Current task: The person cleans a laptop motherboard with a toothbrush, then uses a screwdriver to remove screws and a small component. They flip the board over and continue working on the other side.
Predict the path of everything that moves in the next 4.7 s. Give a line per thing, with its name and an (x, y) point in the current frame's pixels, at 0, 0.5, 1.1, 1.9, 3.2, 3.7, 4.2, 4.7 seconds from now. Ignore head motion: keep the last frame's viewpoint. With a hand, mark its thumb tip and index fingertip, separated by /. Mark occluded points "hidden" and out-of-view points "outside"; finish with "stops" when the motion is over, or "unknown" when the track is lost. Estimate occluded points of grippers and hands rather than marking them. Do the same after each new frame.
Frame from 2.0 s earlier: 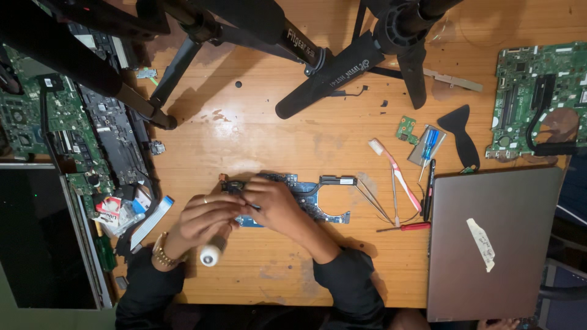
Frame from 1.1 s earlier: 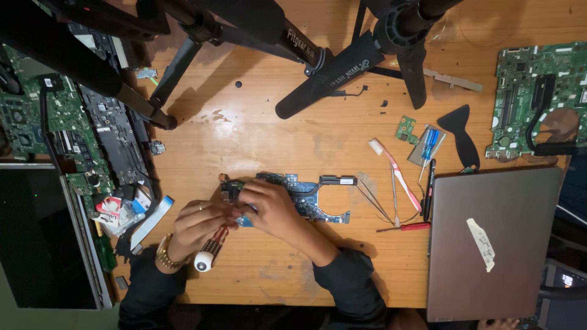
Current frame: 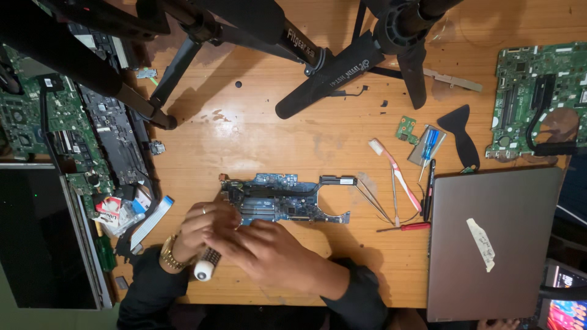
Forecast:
red and white handled screwdriver: (213, 254) (219, 257) (213, 251) (215, 250) (365, 200) (379, 183) stops
left hand: (230, 235)/(235, 224) (241, 245)/(243, 224) (237, 248)/(238, 227) (240, 247)/(238, 225) (266, 232)/(270, 191) (255, 213)/(257, 182) (239, 194)/(251, 172) (235, 190)/(248, 171)
right hand: (220, 253)/(207, 238) (222, 255)/(214, 245) (220, 236)/(210, 235) (224, 239)/(214, 232) (372, 211)/(380, 211) (380, 187)/(385, 178) (395, 200)/(399, 200) (394, 203)/(400, 202)

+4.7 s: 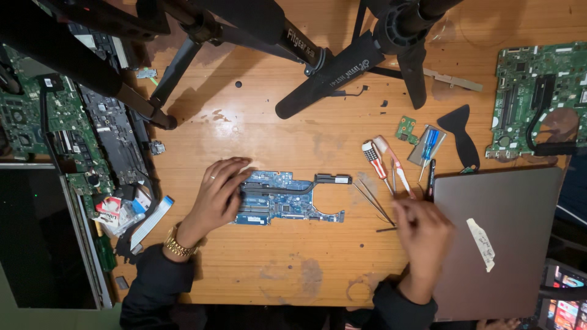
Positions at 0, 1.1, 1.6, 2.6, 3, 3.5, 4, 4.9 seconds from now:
metal tweezers: (374, 202) (362, 249) (348, 254) stops
left hand: (236, 190)/(249, 171) (236, 191)/(249, 177) (238, 191)/(249, 176) (268, 223)/(270, 186) stops
right hand: (395, 202)/(402, 201) (347, 239)/(357, 238) (336, 241)/(341, 241) (333, 239)/(343, 246) (333, 238)/(344, 246) (336, 238)/(341, 238) (335, 236)/(343, 241) (336, 240)/(337, 239)

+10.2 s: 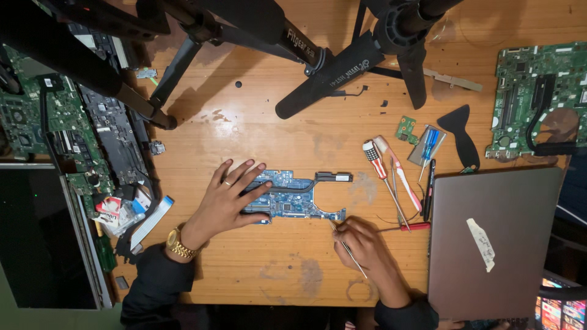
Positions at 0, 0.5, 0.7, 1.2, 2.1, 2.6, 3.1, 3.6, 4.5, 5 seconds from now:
metal tweezers: (349, 250) (350, 251) (349, 250) (350, 251) (350, 251) (350, 250) (350, 252) (347, 249) (351, 249) (311, 253)
right hand: (336, 237)/(340, 236) (337, 238)/(341, 239) (338, 237)/(341, 238) (335, 237)/(339, 237) (335, 240)/(339, 238) (336, 239)/(339, 238) (335, 239)/(339, 239) (334, 239)/(337, 236) (336, 236)/(346, 232) (299, 237)/(306, 240)

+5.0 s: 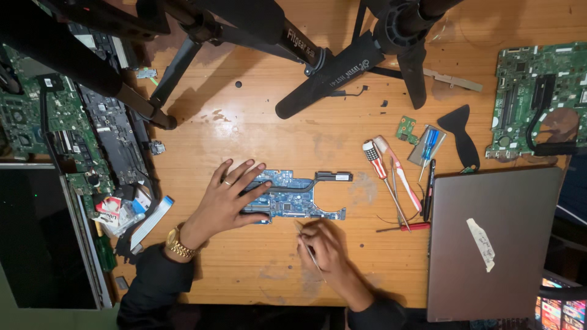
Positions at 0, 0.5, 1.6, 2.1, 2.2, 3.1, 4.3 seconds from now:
right hand: (299, 237)/(306, 240) (302, 232)/(310, 234) (303, 232)/(312, 233) (304, 231)/(312, 233) (303, 232)/(311, 232) (303, 232)/(312, 234) (288, 237)/(296, 235)

